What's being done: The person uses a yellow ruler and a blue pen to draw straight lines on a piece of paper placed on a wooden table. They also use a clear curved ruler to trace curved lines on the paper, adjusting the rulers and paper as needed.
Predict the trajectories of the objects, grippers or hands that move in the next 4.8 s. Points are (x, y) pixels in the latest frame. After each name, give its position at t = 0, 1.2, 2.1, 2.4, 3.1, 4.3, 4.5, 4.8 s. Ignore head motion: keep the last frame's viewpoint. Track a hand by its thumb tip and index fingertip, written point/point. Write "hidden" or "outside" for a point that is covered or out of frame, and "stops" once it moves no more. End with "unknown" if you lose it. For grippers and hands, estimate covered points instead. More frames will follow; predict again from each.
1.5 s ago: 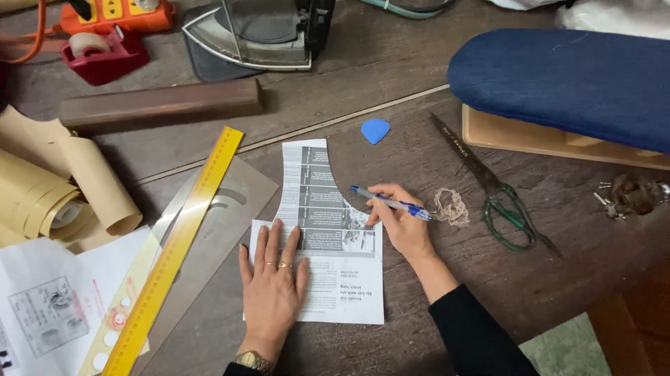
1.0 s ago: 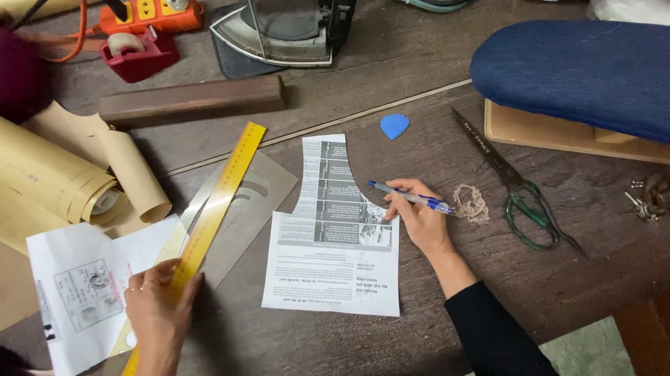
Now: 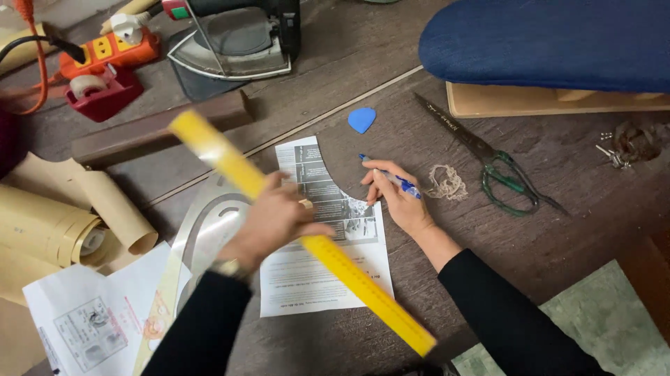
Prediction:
yellow straight ruler: (300, 230) (360, 225) (359, 222) stops
left hand: (332, 237)/(306, 223) (365, 235)/(335, 181) (366, 232)/(333, 180) (365, 230)/(336, 180) (368, 239)/(342, 182) (369, 235)/(343, 183) (369, 235)/(342, 183) (369, 234)/(335, 179)

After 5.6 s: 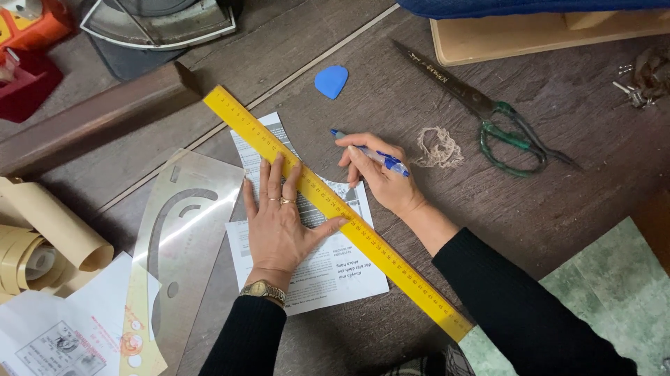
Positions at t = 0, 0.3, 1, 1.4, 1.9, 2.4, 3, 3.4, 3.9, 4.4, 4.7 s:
yellow straight ruler: (332, 207) (331, 206) (334, 209) (335, 210) (334, 210) (334, 214) (334, 213) (330, 214) (333, 215) (334, 223) (329, 218)
blue ballpoint pen: (371, 153) (370, 152) (369, 153) (366, 154) (356, 164) (353, 164) (373, 185) (406, 212) (412, 217) (350, 176) (344, 190)
right hand: (351, 148)/(337, 148) (350, 147)/(336, 147) (350, 148)/(336, 148) (346, 156)/(335, 148) (333, 167)/(327, 164) (332, 168)/(325, 163) (351, 188)/(344, 186) (384, 216)/(376, 218) (391, 219)/(385, 220) (332, 178)/(323, 174) (331, 191)/(313, 179)

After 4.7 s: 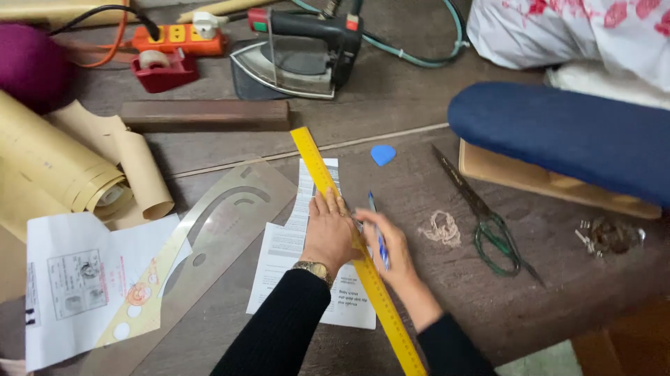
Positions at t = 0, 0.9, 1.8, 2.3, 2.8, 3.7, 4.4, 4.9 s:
yellow straight ruler: (356, 249) (390, 236) (409, 205) stops
blue ballpoint pen: (378, 230) (408, 255) (384, 217) stops
clear curved ruler: (199, 254) (184, 276) (189, 255) stops
left hand: (365, 258)/(340, 200) (240, 258)/(229, 230) (298, 254)/(286, 216) (303, 260)/(287, 217) stops
right hand: (368, 227)/(357, 214) (392, 258)/(392, 237) (365, 226)/(366, 206) (361, 230)/(365, 208) stops

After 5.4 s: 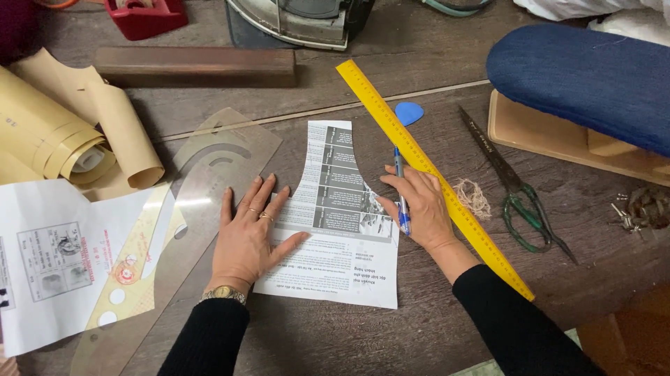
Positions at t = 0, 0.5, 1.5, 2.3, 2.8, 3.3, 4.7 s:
yellow straight ruler: (432, 178) (432, 178) (432, 178) (432, 178) (436, 181) (433, 183) (303, 271)
blue ballpoint pen: (401, 190) (401, 190) (401, 191) (402, 190) (453, 215) (466, 227) (378, 256)
printed paper pattern cutout: (333, 221) (333, 221) (333, 221) (333, 221) (330, 220) (333, 228) (353, 289)
left hand: (309, 235)/(291, 188) (308, 236)/(290, 189) (307, 234)/(291, 188) (306, 234)/(291, 189) (300, 250)/(293, 223) (298, 258)/(289, 239) (311, 343)/(309, 343)
right hand: (379, 199)/(381, 180) (376, 202)/(381, 180) (376, 202)/(381, 180) (378, 201)/(382, 180) (432, 218)/(440, 199) (468, 244)/(460, 212) (362, 262)/(358, 255)

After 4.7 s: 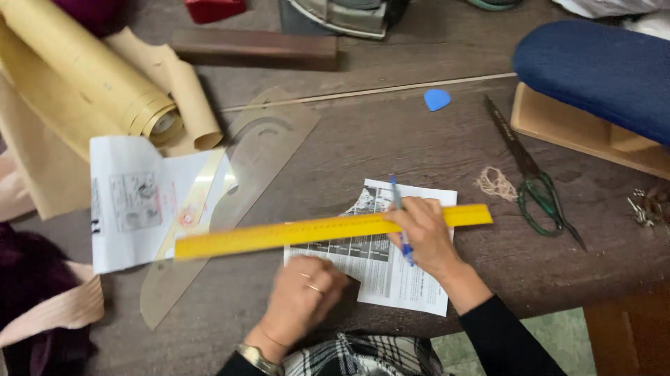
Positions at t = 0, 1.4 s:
yellow straight ruler: (335, 229) (315, 237)
blue ballpoint pen: (401, 220) (414, 204)
left hand: (342, 279)/(341, 279) (298, 255)/(291, 243)
right hand: (387, 225)/(384, 218) (387, 217)/(396, 193)

